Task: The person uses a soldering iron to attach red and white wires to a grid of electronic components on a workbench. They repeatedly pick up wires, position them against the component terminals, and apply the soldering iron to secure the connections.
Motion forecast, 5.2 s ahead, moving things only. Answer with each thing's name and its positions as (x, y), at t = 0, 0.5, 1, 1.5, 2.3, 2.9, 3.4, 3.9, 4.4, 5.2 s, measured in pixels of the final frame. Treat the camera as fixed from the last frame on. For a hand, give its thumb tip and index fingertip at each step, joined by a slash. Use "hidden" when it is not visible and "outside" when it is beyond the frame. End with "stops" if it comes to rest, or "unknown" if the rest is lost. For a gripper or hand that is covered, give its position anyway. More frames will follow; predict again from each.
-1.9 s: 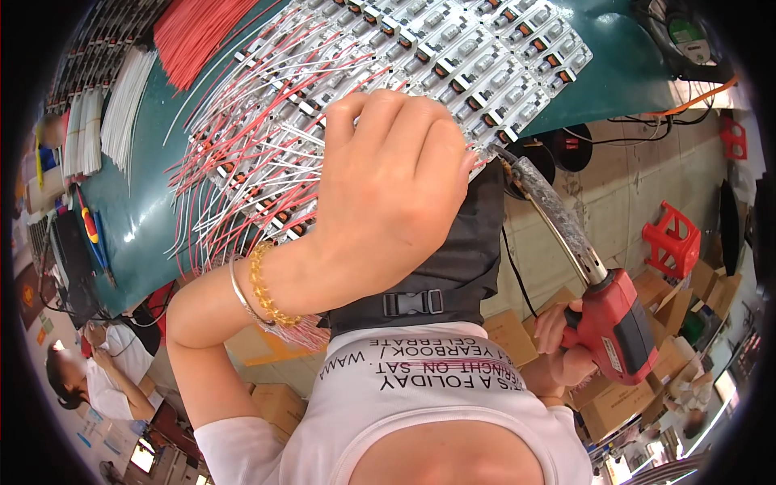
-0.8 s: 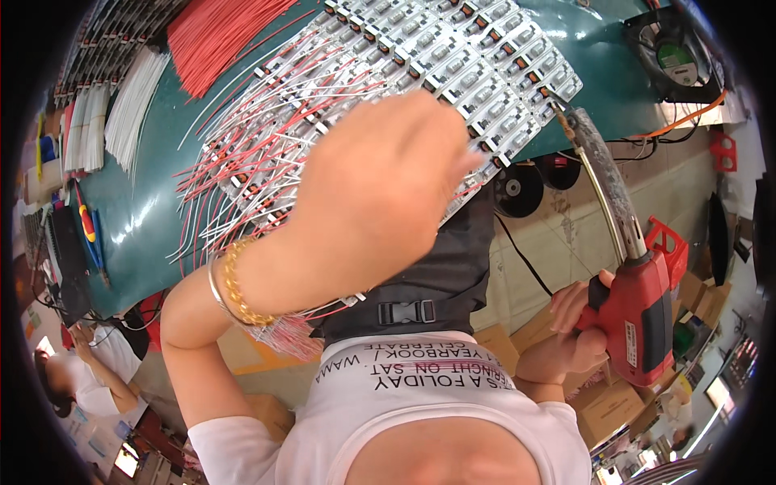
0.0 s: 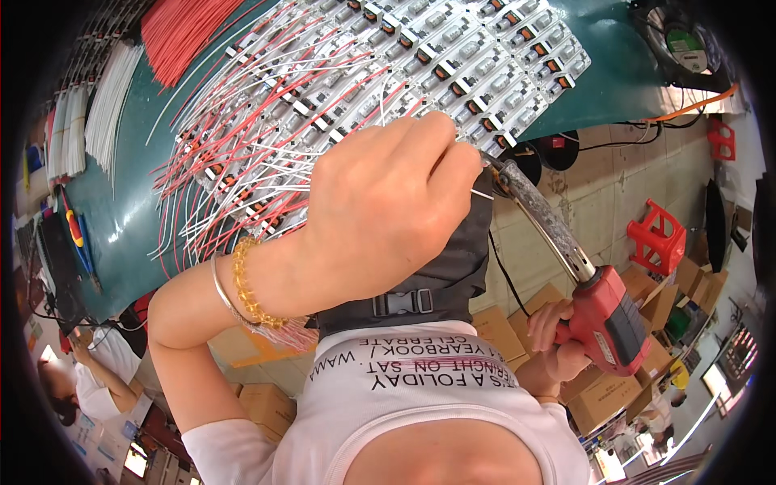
red soldering gun: (597, 306) (599, 305) (605, 304) (648, 265) hidden (583, 69) (566, 67) (588, 91) (632, 124) (629, 143)
white circuit board panel: (388, 103) (388, 103) (388, 103) (380, 113) (304, 146) (340, 149) stops
single white wire: (478, 193) (476, 189) (475, 190) hidden hidden (295, 16) (299, 18) (303, 18) (230, 80) (230, 80)
left hand: (446, 173)/(438, 176) (446, 171)/(439, 175) (445, 173)/(437, 175) (421, 104)/(433, 83) (229, 16)/(243, 20) (297, 8)/(287, 11) (300, 8)/(283, 14) (307, 6)/(289, 15) (130, 90)/(121, 77) (70, 128)/(73, 123)
right hand: (574, 361)/(564, 292) (576, 367)/(567, 283) (585, 360)/(573, 280) (609, 320)/(614, 225) unknown

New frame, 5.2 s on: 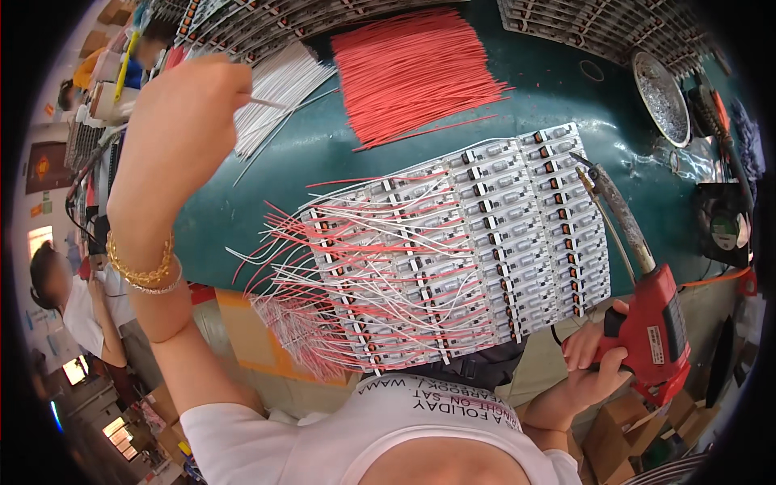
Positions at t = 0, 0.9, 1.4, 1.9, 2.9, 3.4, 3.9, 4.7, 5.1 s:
red soldering gun: (652, 315) (639, 307) (628, 292) (635, 301) (633, 313) (622, 303) (629, 315) (625, 328) (628, 331)
small bunch of white wires: (261, 103) (443, 163) (446, 165) (447, 163) (450, 169) (452, 173) (454, 173) (455, 184) (452, 182)
left hand: (231, 98)/(235, 94) (498, 155)/(481, 153) (495, 156)/(481, 154) (501, 156)/(489, 150) (502, 173)/(499, 172) (502, 172)/(494, 171) (502, 171)/(493, 171) (505, 184)/(500, 181) (507, 183)/(503, 180)
right hand: (624, 353)/(617, 294) (618, 362)/(606, 293) (601, 342)/(595, 304) (608, 354)/(605, 293) (602, 363)/(597, 306) (596, 353)/(591, 306) (600, 364)/(595, 304) (601, 378)/(590, 320) (600, 379)/(595, 318)

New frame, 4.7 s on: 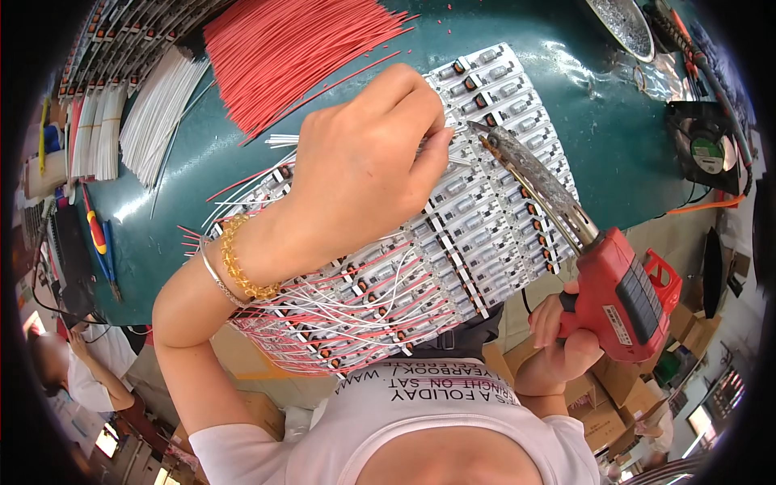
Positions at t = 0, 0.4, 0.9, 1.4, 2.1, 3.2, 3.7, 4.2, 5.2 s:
red soldering gun: (611, 281) (615, 286) (626, 298) (601, 298) (615, 301) (611, 314) (619, 319) (618, 320) (613, 328)
small bunch of white wires: (367, 148) (366, 145) (374, 151) (373, 156) (377, 153) (379, 164) (378, 176) (376, 183) (379, 177)
left hand: (431, 133)/(422, 131) (433, 132)/(425, 130) (438, 151)/(432, 144) (442, 145)/(435, 143) (441, 159)/(438, 152) (453, 162)/(452, 161) (457, 178)/(456, 173) stops
right hand: (588, 347)/(569, 272) (588, 349)/(574, 269) (598, 359)/(581, 271) (573, 357)/(566, 282) (592, 359)/(576, 278) (584, 370)/(574, 291) (594, 372)/(580, 290) (592, 376)/(577, 292) (585, 381)/(575, 300)

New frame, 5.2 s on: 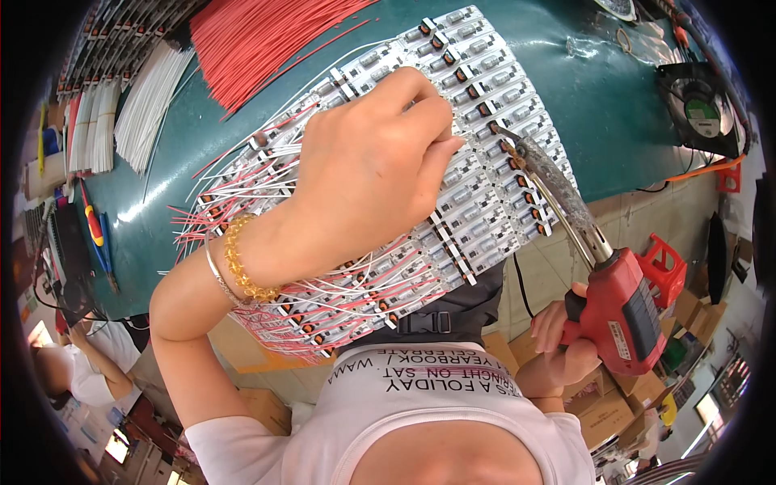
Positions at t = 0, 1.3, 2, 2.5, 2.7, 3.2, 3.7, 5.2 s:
red soldering gun: (616, 298) (605, 306) (618, 306) (597, 318) (596, 317) (618, 302) (630, 287) (623, 326)
small bunch of white wires: (361, 152) (368, 166) (360, 174) (361, 178) (355, 178) (365, 168) (352, 165) (386, 181)
left hand: (437, 140)/(429, 139) (448, 159)/(444, 158) (440, 167)/(441, 155) (456, 174)/(456, 170) (459, 172)/(454, 171) (457, 172)/(448, 170) (172, 160)/(165, 157) (424, 197)/(417, 193)
right hand: (588, 357)/(574, 271) (576, 360)/(567, 282) (593, 360)/(572, 275) (573, 371)/(559, 301) (570, 370)/(560, 302) (586, 360)/(573, 275) (605, 340)/(588, 260) (593, 376)/(589, 289)

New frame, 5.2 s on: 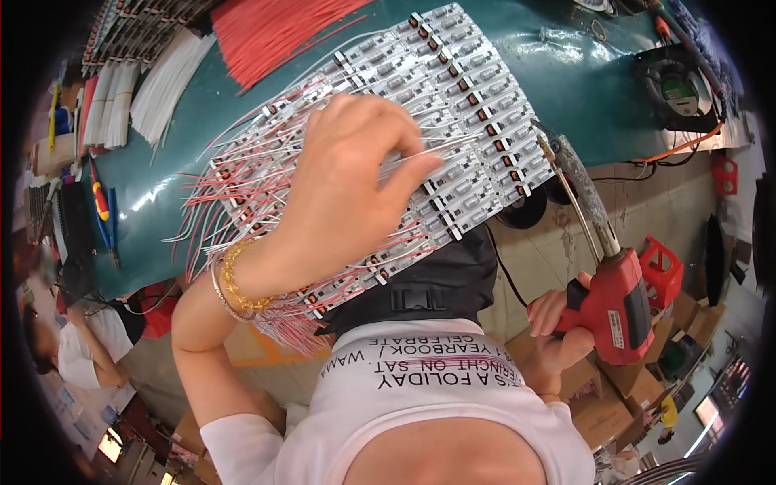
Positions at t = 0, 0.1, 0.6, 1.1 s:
red soldering gun: (616, 293) (612, 297) (589, 296) (598, 301)
left hand: (413, 160)/(406, 155) (427, 165)/(420, 161) stops
right hand: (589, 344)/(580, 261) (584, 348)/(576, 267) (567, 347)/(554, 288) (574, 347)/(561, 275)

